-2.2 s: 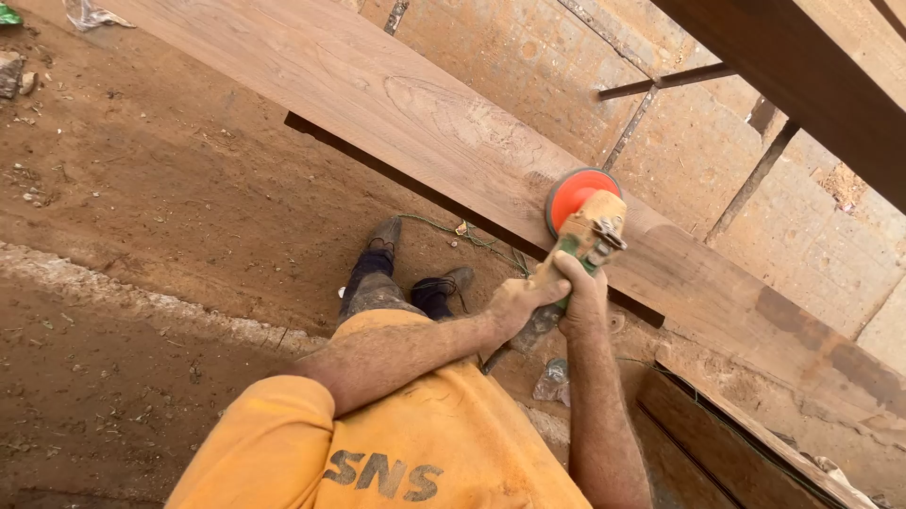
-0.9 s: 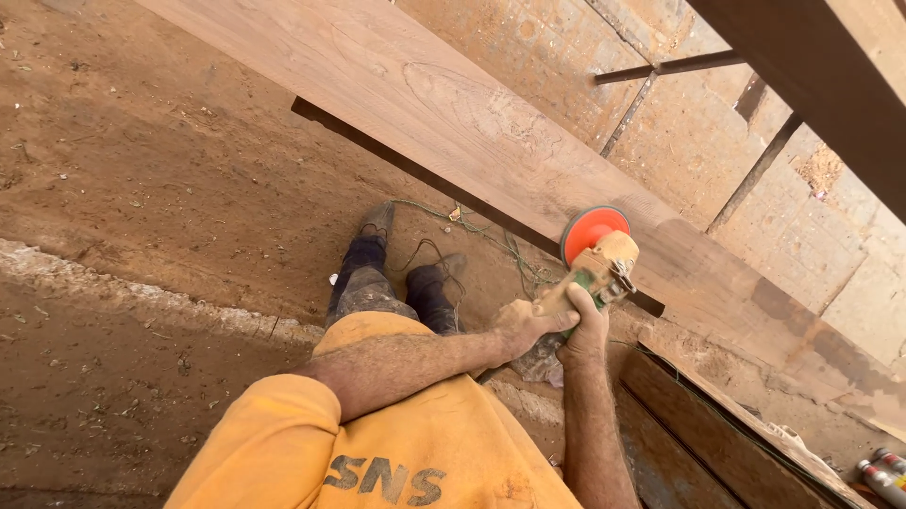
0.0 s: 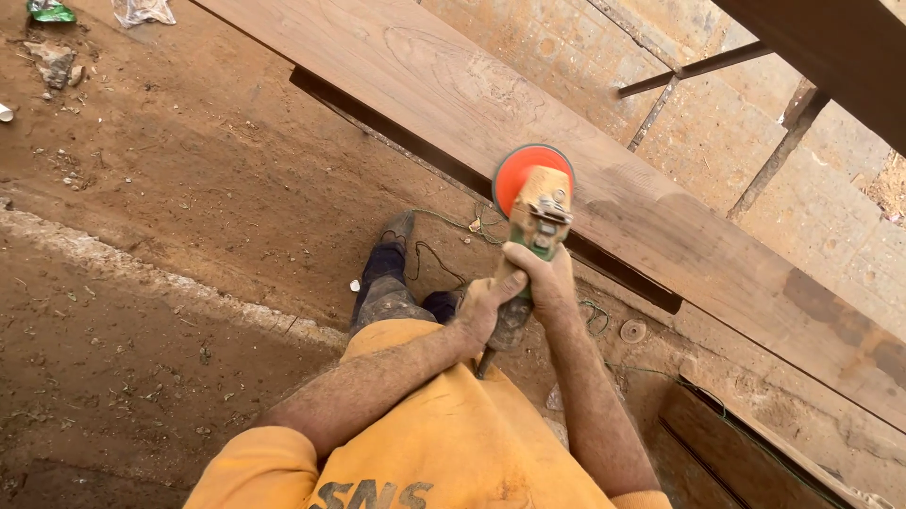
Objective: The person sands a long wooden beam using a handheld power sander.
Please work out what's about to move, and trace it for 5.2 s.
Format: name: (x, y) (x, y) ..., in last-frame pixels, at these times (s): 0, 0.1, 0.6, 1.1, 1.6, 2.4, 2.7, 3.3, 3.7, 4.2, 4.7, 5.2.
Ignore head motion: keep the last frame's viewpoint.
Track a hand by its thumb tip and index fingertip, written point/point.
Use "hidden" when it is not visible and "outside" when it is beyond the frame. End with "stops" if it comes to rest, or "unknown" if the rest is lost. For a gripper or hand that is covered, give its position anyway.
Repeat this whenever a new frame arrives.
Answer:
power sander with orange disc: (535, 233) (576, 261) (657, 312) (453, 197) (612, 293) (600, 261) (533, 211) (747, 305) (797, 348) (621, 254) (740, 328) (631, 246)
left hand: (519, 279)/(524, 300) (559, 300)/(554, 325) (647, 338)/(621, 344) (450, 240)/(473, 250) (592, 333)/(585, 352) (585, 303)/(585, 316) (528, 249)/(541, 264) (737, 335)/(713, 351) (791, 376)/(754, 377) (621, 291)/(623, 298) (727, 359)/(699, 373) (630, 283)/(634, 304)
right hand: (510, 249)/(519, 240) (555, 274)/(556, 268) (651, 310)/(644, 302) (433, 213)/(450, 197) (587, 310)/(586, 303) (582, 278)/(578, 260) (521, 229)/(524, 210) (734, 310)/(718, 301) (800, 350)/(779, 338) (610, 271)/(605, 256) (733, 332)/(715, 323) (615, 260)/(614, 240)

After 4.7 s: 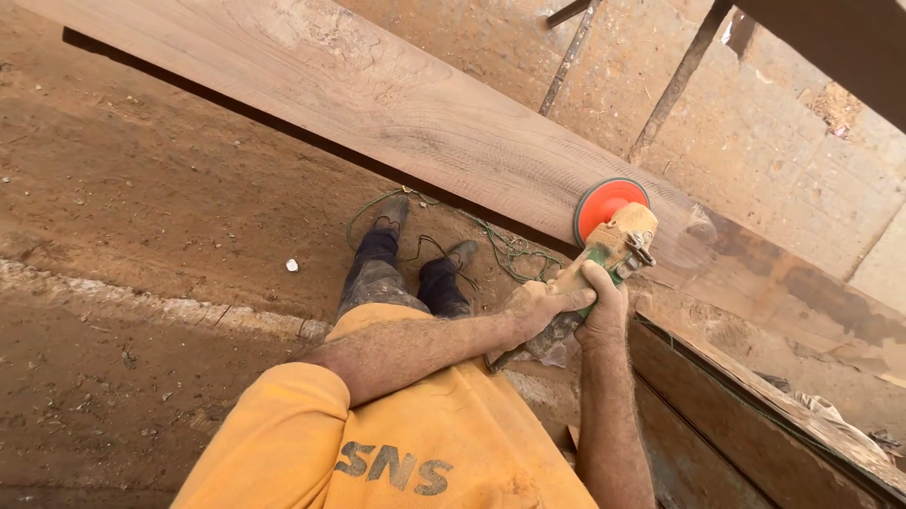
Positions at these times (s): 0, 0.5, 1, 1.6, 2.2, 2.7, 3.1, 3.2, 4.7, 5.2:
power sander with orange disc: (602, 259) (466, 179) (645, 265) (508, 228) (661, 297) (685, 317) (632, 312) (620, 311) (678, 441) (771, 408)
left hand: (586, 295)/(569, 311) (461, 222)/(484, 246) (630, 301)/(614, 315) (512, 277)/(524, 289) (649, 332)/(627, 342) (682, 366)/(640, 349) (582, 308)/(563, 267) (569, 262)/(553, 209) unknown
right hand: (588, 264)/(580, 256) (441, 197)/(459, 175) (631, 271)/(625, 263) (494, 251)/(502, 225) (651, 302)/(642, 293) (655, 367)/(636, 350) unknown

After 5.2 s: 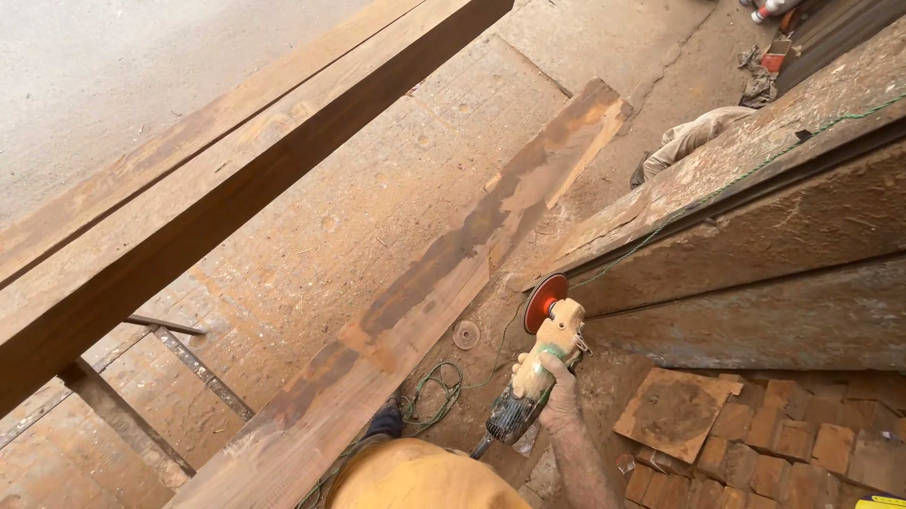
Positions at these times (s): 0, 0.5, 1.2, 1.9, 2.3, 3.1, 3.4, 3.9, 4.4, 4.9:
power sander with orange disc: (544, 361) (545, 312) (568, 205) (586, 149) (580, 138) (626, 88) (619, 82) (609, 88) (608, 89) (616, 68)
long wooden plank with dark patches: hidden (394, 320) (461, 234) (453, 205) (445, 195) (460, 196) stops
right hand: (545, 358)/(528, 354) (553, 303)/(538, 303) (573, 194)/(558, 198) (581, 146)/(582, 151) (570, 138)/(577, 143) (614, 86)/(621, 95) (606, 82)/(614, 90) (599, 87)/(607, 91) (599, 87)/(608, 89) (603, 73)/(614, 80)

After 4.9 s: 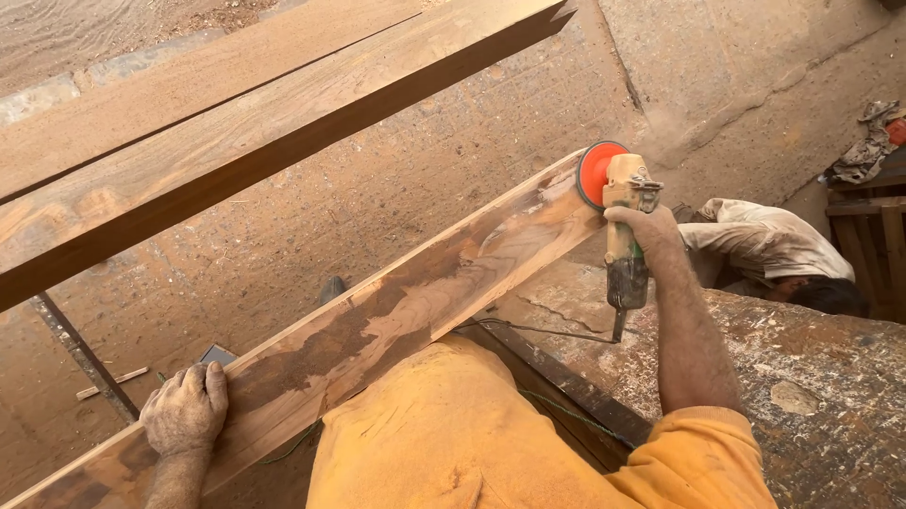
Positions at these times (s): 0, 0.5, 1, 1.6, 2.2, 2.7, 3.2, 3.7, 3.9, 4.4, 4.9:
power sander with orange disc: (626, 219) (611, 231) (584, 258) (616, 242) (626, 249) (631, 221) (622, 216) (607, 249) (624, 228) (620, 259) (606, 233)
right hand: (603, 224)/(620, 225) (589, 234)/(606, 230) (571, 264)/(589, 250) (596, 242)/(615, 239) (610, 244)/(628, 239) (612, 222)/(626, 222) (600, 216)/(617, 216) (595, 245)/(611, 240) (605, 237)/(621, 236) (604, 252)/(616, 247) (591, 235)/(604, 231)

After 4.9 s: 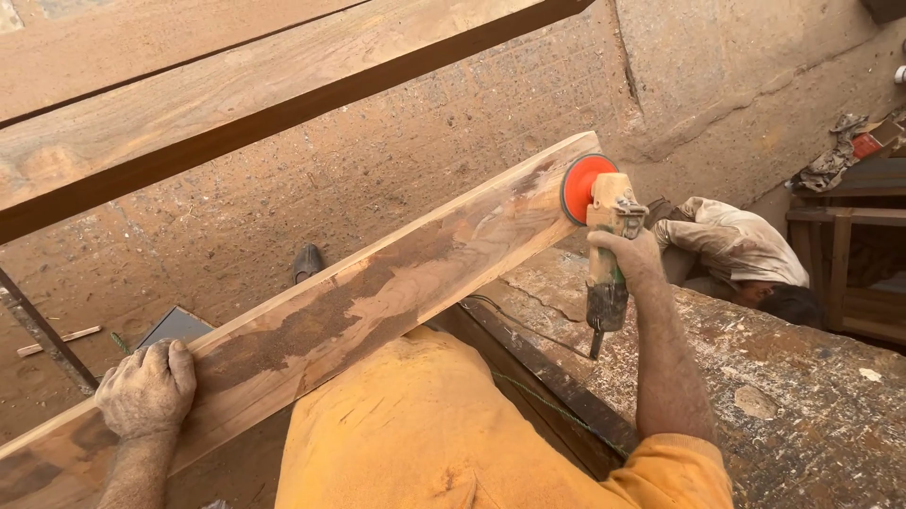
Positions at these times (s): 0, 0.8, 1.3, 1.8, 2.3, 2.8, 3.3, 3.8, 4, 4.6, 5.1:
power sander with orange disc: (609, 238) (574, 308) (633, 267) (627, 274) (629, 271) (627, 267) (598, 279) (529, 283) (558, 251) (638, 220) (684, 201)
long wooden plank with dark patches: (286, 342) (288, 347) (289, 342) (288, 345) (288, 346) (289, 344) (286, 348) (290, 351) (288, 351) (333, 327) (350, 307)
left hand: (173, 344)/(166, 354) (168, 346)/(164, 359) (170, 343)/(164, 357) (165, 349)/(162, 360) (169, 346)/(162, 359) (163, 349)/(161, 361) (163, 351)/(162, 360) (169, 348)/(165, 359) (172, 346)/(168, 356) (166, 352)/(166, 362) (356, 268)/(338, 273)
right hand: (594, 239)/(605, 234) (563, 305)/(580, 297) (618, 263)/(628, 259) (608, 276)/(617, 274) (614, 269)/(622, 267) (610, 270)/(619, 268) (582, 283)/(597, 276) (522, 297)/(542, 280) (540, 261)/(559, 248) (637, 212)/(634, 206) (689, 201)/(671, 194)

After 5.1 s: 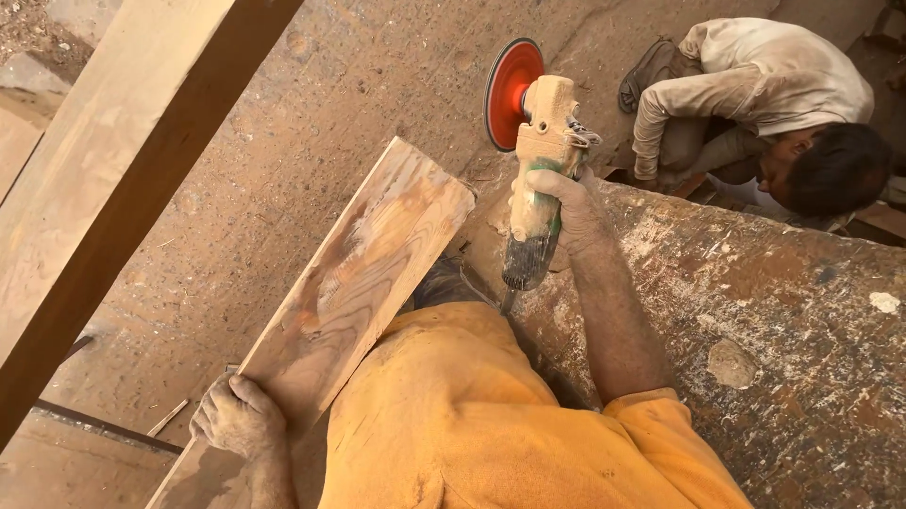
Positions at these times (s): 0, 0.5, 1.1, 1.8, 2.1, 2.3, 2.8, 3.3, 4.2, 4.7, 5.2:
power sander with orange disc: (541, 167) (538, 149) (533, 156) (469, 252) (478, 268) (477, 254) (389, 260) (324, 324) (324, 377) (291, 416) (284, 444)
long wooden plank with dark patches: (290, 375) (283, 360) (278, 398) (233, 429) (224, 441) (231, 437) (187, 485) (175, 507) stops
left hand: (234, 381)/(231, 382) (219, 382)/(216, 380) (220, 359)/(232, 363) (200, 340)/(215, 360) (200, 342)/(211, 361) (198, 345)/(198, 356) (324, 347)/(266, 350) (437, 359)/(406, 318) (405, 404)/(390, 377) (367, 427)/(359, 404) (354, 449)/(350, 428)
right hand: (536, 177)/(532, 153) (540, 149)/(529, 146) (528, 160)/(527, 146) (465, 260)/(468, 228) (470, 272)/(473, 242) (467, 258)/(469, 228) (387, 283)/(371, 243) (319, 376)/(312, 336) (325, 415)/(329, 369) (299, 436)/(301, 401) (291, 459)/(294, 422)

